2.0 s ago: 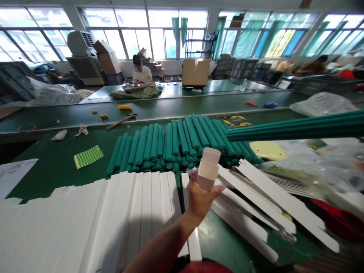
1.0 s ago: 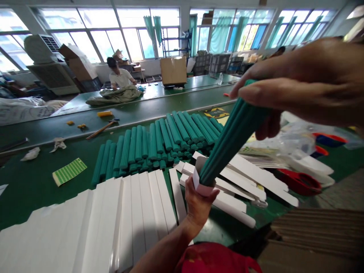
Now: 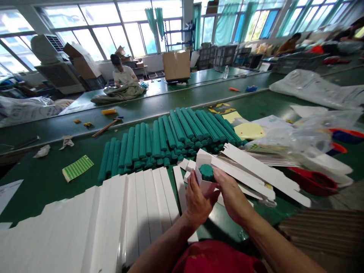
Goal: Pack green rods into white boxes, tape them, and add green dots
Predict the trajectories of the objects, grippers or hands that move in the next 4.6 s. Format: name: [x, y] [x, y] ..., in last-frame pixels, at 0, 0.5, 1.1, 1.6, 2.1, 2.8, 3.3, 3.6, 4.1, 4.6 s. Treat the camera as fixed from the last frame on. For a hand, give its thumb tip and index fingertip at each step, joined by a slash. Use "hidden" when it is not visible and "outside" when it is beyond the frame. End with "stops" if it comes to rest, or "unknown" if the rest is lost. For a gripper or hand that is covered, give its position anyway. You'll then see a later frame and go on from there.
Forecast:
long white box: [206, 184] [206, 190] [205, 188] [204, 182] [200, 181] [197, 183] [196, 181] [199, 184] [208, 194] [208, 195]
bundle of green rods: [206, 172] [208, 181] [207, 183] hidden hidden hidden hidden hidden hidden hidden
left hand: [217, 190]/[192, 172] [212, 196]/[197, 177] [198, 185]/[203, 178] [202, 184]/[202, 172] [200, 186]/[199, 170] [200, 183]/[200, 169] [198, 183]/[203, 171] [199, 185]/[205, 171] stops
right hand: [215, 169]/[206, 164] [206, 178]/[207, 169] [212, 176]/[204, 173] [209, 172]/[205, 173] [193, 189]/[197, 170] [190, 192]/[193, 171] [190, 194]/[190, 172] [189, 195]/[188, 175] [278, 202]/[281, 205] [274, 189]/[270, 191]

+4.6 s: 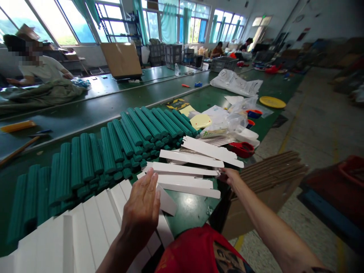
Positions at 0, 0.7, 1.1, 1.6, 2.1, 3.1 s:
long white box: [165, 200] [163, 204] [155, 205] [154, 191] [154, 193] [182, 194]
left hand: [156, 191]/[160, 174] [157, 193]/[162, 176] [151, 187]/[148, 168] [158, 189]/[141, 171] [157, 195]/[152, 176] unknown
right hand: [223, 164]/[221, 166] [221, 173]/[219, 175] [215, 171]/[219, 174] [154, 183]/[161, 186] [151, 186]/[165, 178] [174, 195]/[176, 187]

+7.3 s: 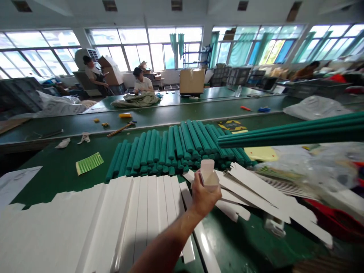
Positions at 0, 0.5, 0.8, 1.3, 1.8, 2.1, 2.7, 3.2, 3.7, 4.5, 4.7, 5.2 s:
long white box: [209, 180] [215, 186] [215, 189] [217, 189] [219, 191] [216, 184] [214, 186] [208, 185] [207, 184] [216, 196] [213, 192] [220, 197]
bundle of green rods: hidden hidden hidden [223, 182] [219, 189] hidden hidden hidden hidden hidden hidden hidden
left hand: [216, 187]/[204, 170] [220, 193]/[207, 171] [222, 196]/[208, 173] [226, 198]/[204, 172] [226, 199]/[210, 181] [220, 199]/[217, 183] [216, 195]/[212, 174] [207, 186]/[208, 172] [208, 187]/[211, 172] [209, 190]/[220, 176] [205, 184]/[215, 170] [212, 191]/[225, 178]

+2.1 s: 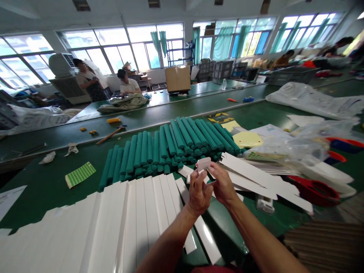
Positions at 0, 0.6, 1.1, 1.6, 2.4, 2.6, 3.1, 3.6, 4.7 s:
long white box: [205, 174] [203, 176] [198, 177] [197, 176] [206, 185] [203, 182] [209, 186] [208, 187] [205, 178]
left hand: [210, 187]/[205, 173] [204, 184]/[200, 165] [196, 178]/[197, 164] [198, 178]/[199, 164] [199, 181]/[208, 166] [196, 176]/[203, 161] [203, 181]/[212, 167] [201, 183]/[209, 168] [205, 181]/[199, 161]
right hand: [208, 167]/[202, 164] [212, 171]/[203, 163] [192, 184]/[196, 166] [192, 181]/[194, 164] [213, 187]/[215, 175] [273, 202]/[274, 202] [272, 196]/[270, 198] [272, 207]/[268, 208] [212, 176]/[211, 180]

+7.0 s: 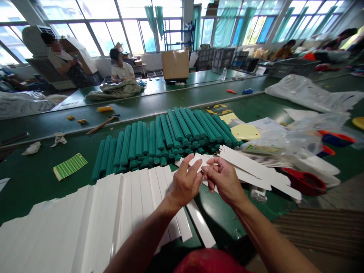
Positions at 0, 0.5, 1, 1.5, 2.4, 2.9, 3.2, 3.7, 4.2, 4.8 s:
long white box: [196, 214] [196, 214] [196, 214] [196, 214] [196, 214] [196, 214] [196, 214] [196, 214] [196, 214] [187, 209]
long white box: [199, 167] [201, 167] [223, 204] [215, 206] [220, 206] [220, 206] [220, 206] [220, 206] [202, 199] [198, 208]
long white box: hidden hidden [209, 175] [209, 175] [209, 175] [226, 165] [229, 163] [206, 161] [160, 148] [166, 162]
flat white box blank: [243, 176] [243, 176] [243, 176] [243, 176] [231, 163] [251, 144] [244, 143] stops
left hand: [198, 174]/[202, 162] [197, 165]/[196, 157] [182, 169]/[175, 158] [192, 181]/[191, 182] [202, 174]/[201, 168] [202, 168]/[205, 168] [207, 165]/[208, 159] [218, 184]/[209, 158] [173, 154]/[161, 143] [178, 170]/[171, 163]
right hand: [204, 166]/[208, 164] [192, 176]/[196, 171] [226, 212]/[221, 199] [203, 199]/[204, 190] [223, 169]/[221, 168] [249, 149]/[255, 143] [269, 138]/[273, 133] [210, 200]/[202, 185] [207, 220]/[209, 203] [194, 193]/[194, 188]

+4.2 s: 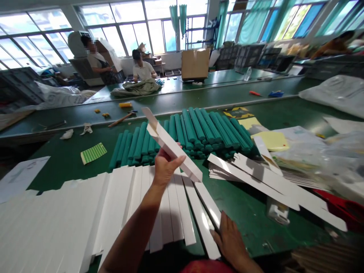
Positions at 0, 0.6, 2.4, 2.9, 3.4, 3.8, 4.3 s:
long white box: [210, 206] [205, 215] hidden hidden hidden hidden hidden
long white box: [173, 149] [177, 164] [239, 177] [244, 187] [246, 185] [245, 186] [237, 174]
bundle of green rods: hidden hidden hidden [286, 179] [247, 180] [248, 181] [240, 174]
left hand: [185, 156]/[174, 143] [189, 173]/[182, 165] [242, 191]/[233, 178] [245, 199]/[232, 177] [243, 196]/[229, 171] [246, 203]/[241, 173] [239, 175]/[235, 175]
right hand: [214, 230]/[218, 212] [202, 199]/[203, 193] unknown

